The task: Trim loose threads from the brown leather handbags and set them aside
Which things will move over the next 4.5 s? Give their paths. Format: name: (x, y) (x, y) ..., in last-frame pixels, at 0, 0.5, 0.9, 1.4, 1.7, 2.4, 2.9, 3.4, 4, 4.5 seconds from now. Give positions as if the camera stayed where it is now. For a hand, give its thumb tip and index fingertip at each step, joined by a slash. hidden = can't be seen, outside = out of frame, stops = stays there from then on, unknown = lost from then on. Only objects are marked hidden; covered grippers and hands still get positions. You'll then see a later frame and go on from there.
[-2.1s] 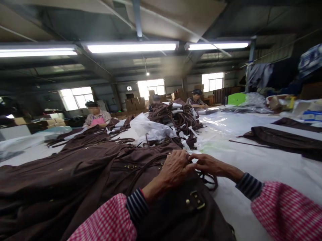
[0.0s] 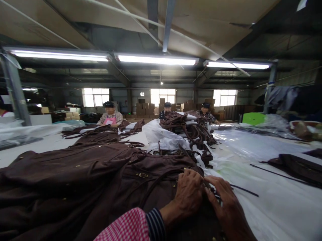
brown leather handbag: (169, 197) (178, 218) (171, 226) outside stops
brown leather handbag: (70, 167) (70, 167) (70, 167) (70, 167) (70, 167) (70, 167) (70, 167) (70, 167) (84, 168) outside
left hand: (204, 187)/(203, 184) (200, 186)/(204, 183) (194, 202)/(193, 191) (182, 202)/(185, 191) (182, 201)/(185, 190) (170, 188)/(175, 179) (161, 201)/(167, 187) (130, 207)/(132, 189) (90, 135)/(84, 137) unknown
right hand: (208, 192)/(203, 182) (206, 196)/(202, 183) (205, 194)/(204, 184) (202, 186)/(204, 178) (212, 188)/(206, 176) (216, 187)/(216, 186) (204, 227)/(195, 219) unknown

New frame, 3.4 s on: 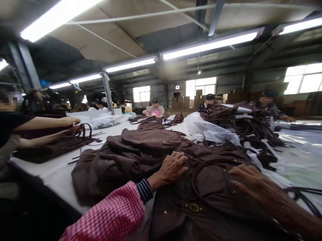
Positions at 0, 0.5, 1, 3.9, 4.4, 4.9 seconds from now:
brown leather handbag: (148, 144) (154, 138) (151, 162) (201, 173) (204, 152) (207, 200)
left hand: (186, 169)/(186, 159) (159, 118)/(155, 119) (124, 188)/(149, 176) unknown

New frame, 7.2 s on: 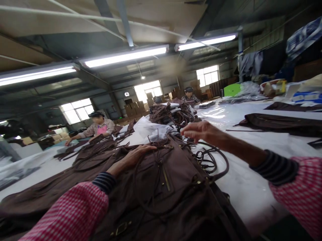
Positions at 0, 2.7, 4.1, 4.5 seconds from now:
brown leather handbag: (158, 194) (167, 192) (157, 174) (159, 174)
left hand: (147, 156)/(154, 150) (176, 162)/(184, 162) (172, 168)/(168, 164) (171, 152)/(164, 157)
right hand: (183, 138)/(180, 140) (217, 186)/(221, 184) (168, 156)/(167, 156) (169, 155)/(168, 157)

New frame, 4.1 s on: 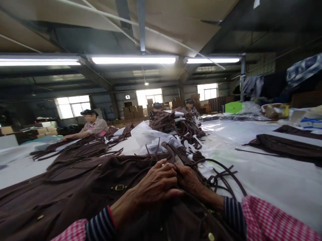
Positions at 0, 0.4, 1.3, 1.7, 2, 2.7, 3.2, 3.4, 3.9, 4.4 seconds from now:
brown leather handbag: (158, 201) (162, 202) (155, 194) (160, 183) (164, 174) (160, 187) (160, 237) (163, 228) (162, 203) (166, 213)
left hand: (183, 197)/(176, 189) (183, 173)/(171, 178) (166, 186)/(160, 191) (162, 180)/(162, 186) (167, 173)/(167, 173) (164, 175)/(165, 179) (166, 187)/(172, 180) (172, 186)/(174, 186) (176, 189)/(179, 189) (178, 183)/(179, 190)
right hand: (173, 175)/(172, 175) (174, 174)/(172, 177) (172, 177)/(170, 178) (171, 178)/(168, 178) (165, 175)/(166, 175) (176, 173)/(173, 172) (182, 184)/(180, 188) (182, 186)/(182, 191) (182, 190)/(185, 192) (186, 183)/(181, 184)

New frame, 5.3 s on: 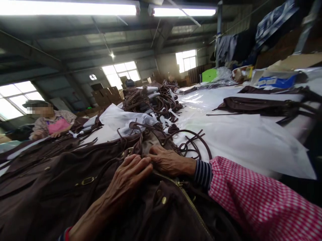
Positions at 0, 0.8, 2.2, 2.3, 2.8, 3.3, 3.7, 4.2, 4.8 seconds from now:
brown leather handbag: (138, 197) (134, 178) (134, 171) (135, 172) (131, 182) (133, 205) (136, 195) (135, 190) (133, 181)
small pale green tag: hidden hidden hidden hidden (186, 120) (148, 159) hidden hidden hidden
left hand: (147, 174)/(154, 171) (142, 173)/(152, 169) (140, 174)/(151, 170) (141, 173)/(150, 170) (142, 173)/(151, 171) (145, 176)/(151, 173) (147, 173)/(150, 172) (148, 167)/(149, 166) (150, 169)/(150, 168)
right hand: (152, 166)/(145, 162) (201, 122)/(198, 118) (185, 130)/(185, 133) (184, 130)/(184, 132) (187, 118)/(187, 120) (147, 157)/(153, 157) (145, 157)/(147, 157) (148, 159)/(147, 157) (142, 158)/(147, 157)

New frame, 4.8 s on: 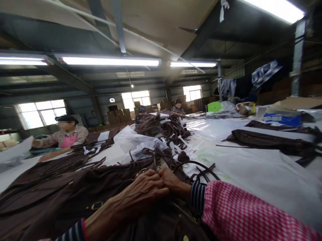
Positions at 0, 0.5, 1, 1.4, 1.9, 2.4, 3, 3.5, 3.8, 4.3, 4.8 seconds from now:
brown leather handbag: (146, 211) (146, 204) (151, 217) (150, 228) (151, 229) (147, 229) (148, 230) (148, 224) (149, 224) (148, 235) (144, 240)
small white paper strip: hidden hidden hidden hidden hidden hidden hidden (176, 155) (179, 139) (193, 166) (183, 169)
left hand: (165, 198)/(165, 197) (163, 195)/(164, 195) (161, 187)/(163, 194) (159, 189)/(159, 195) (163, 192)/(160, 198) (157, 189)/(155, 194) (158, 192)/(157, 197) (159, 192)/(157, 199) (158, 193)/(157, 198) (158, 191)/(158, 196) (159, 189)/(157, 196)

